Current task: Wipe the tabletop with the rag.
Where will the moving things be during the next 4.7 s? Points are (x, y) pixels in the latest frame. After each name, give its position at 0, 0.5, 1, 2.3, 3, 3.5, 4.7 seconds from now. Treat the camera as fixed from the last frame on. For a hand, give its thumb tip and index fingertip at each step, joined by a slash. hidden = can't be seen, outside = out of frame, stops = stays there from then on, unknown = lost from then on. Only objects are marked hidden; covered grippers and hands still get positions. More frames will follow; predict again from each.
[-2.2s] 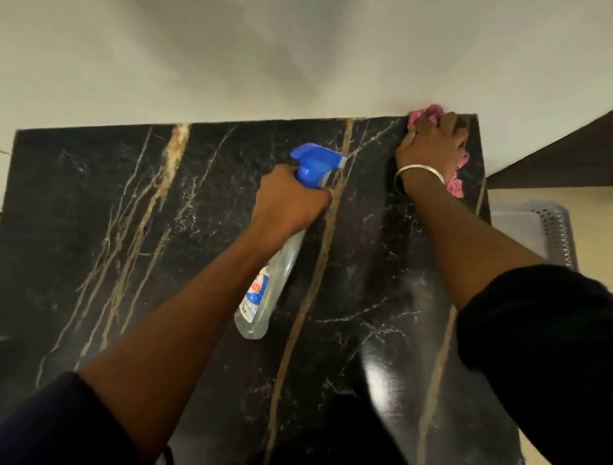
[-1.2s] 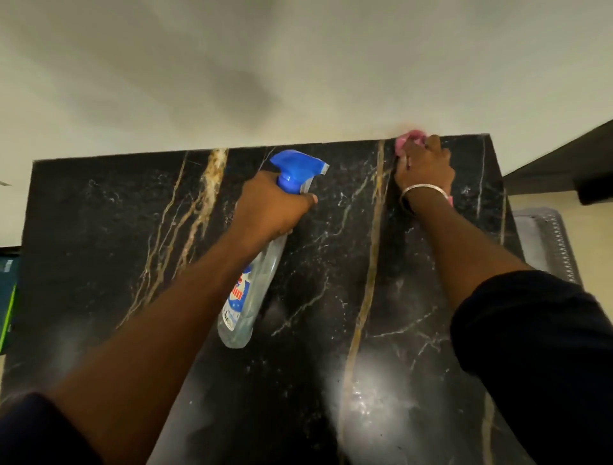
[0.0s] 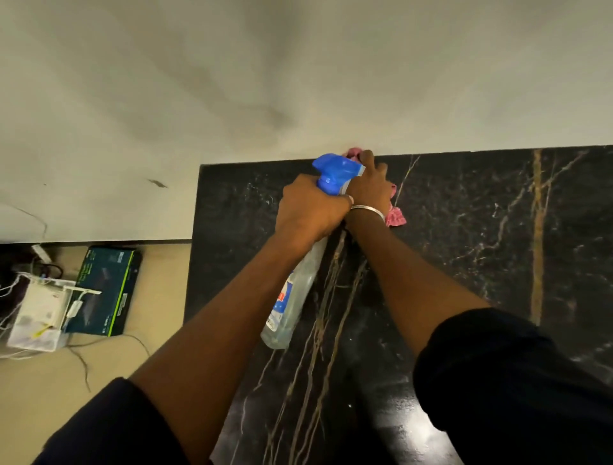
clear spray bottle with blue nozzle: (308, 259) (311, 258) (261, 247) (120, 365) (127, 361) (106, 450) outside
pink checked rag: (375, 187) (496, 160) (414, 174) (221, 309) (221, 186) (218, 318) (204, 352)
left hand: (350, 193)/(336, 189) (352, 199)/(340, 197) (291, 182)/(280, 185) (152, 286)/(141, 296) (149, 278)/(140, 283) (137, 367)/(126, 373) (121, 448)/(115, 450)
right hand: (353, 178)/(356, 164) (484, 167)/(503, 168) (399, 167)/(415, 169) (184, 324)/(183, 308) (203, 192)/(201, 183) (184, 328)/(182, 310) (176, 359)/(175, 339)

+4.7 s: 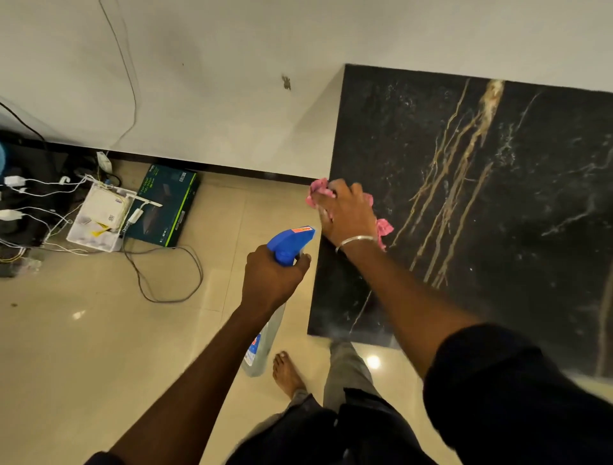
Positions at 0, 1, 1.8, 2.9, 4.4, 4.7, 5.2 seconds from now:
clear spray bottle with blue nozzle: (274, 312) (350, 382) (345, 377) (529, 387) outside outside (536, 267)
pink checked rag: (350, 209) (467, 332) (396, 323) outside outside outside outside
left hand: (304, 251)/(293, 256) (401, 332)/(390, 327) (391, 317)/(371, 305) (576, 337)/(561, 332) outside outside (567, 221)/(564, 218)
right hand: (325, 210)/(322, 196) (452, 337)/(457, 318) (367, 323)/(377, 302) outside outside outside (606, 220)/(607, 211)

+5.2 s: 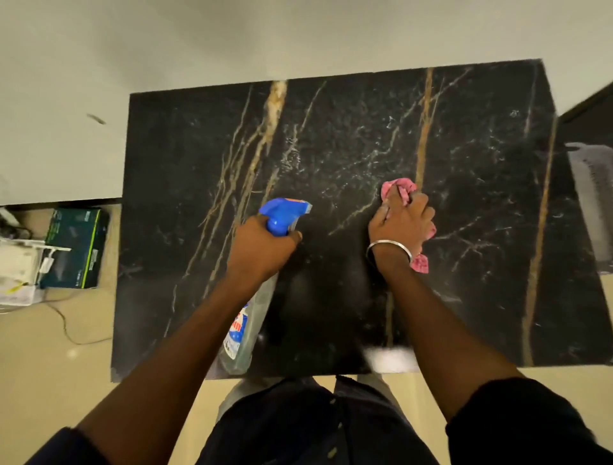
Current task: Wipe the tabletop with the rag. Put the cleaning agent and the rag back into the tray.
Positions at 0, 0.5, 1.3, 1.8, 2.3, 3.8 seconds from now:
clear spray bottle with blue nozzle: (261, 290) (180, 242) (334, 233) (455, 244) outside outside
pink checked rag: (407, 213) (246, 189) (470, 188) (541, 221) outside (598, 218)
left hand: (296, 235)/(289, 233) (205, 179)/(194, 175) (365, 158)/(348, 164) (506, 162)/(483, 171) outside outside
right hand: (387, 210)/(394, 199) (219, 190)/(224, 188) (459, 204)/(472, 168) (556, 200)/(538, 197) outside (588, 222)/(608, 192)

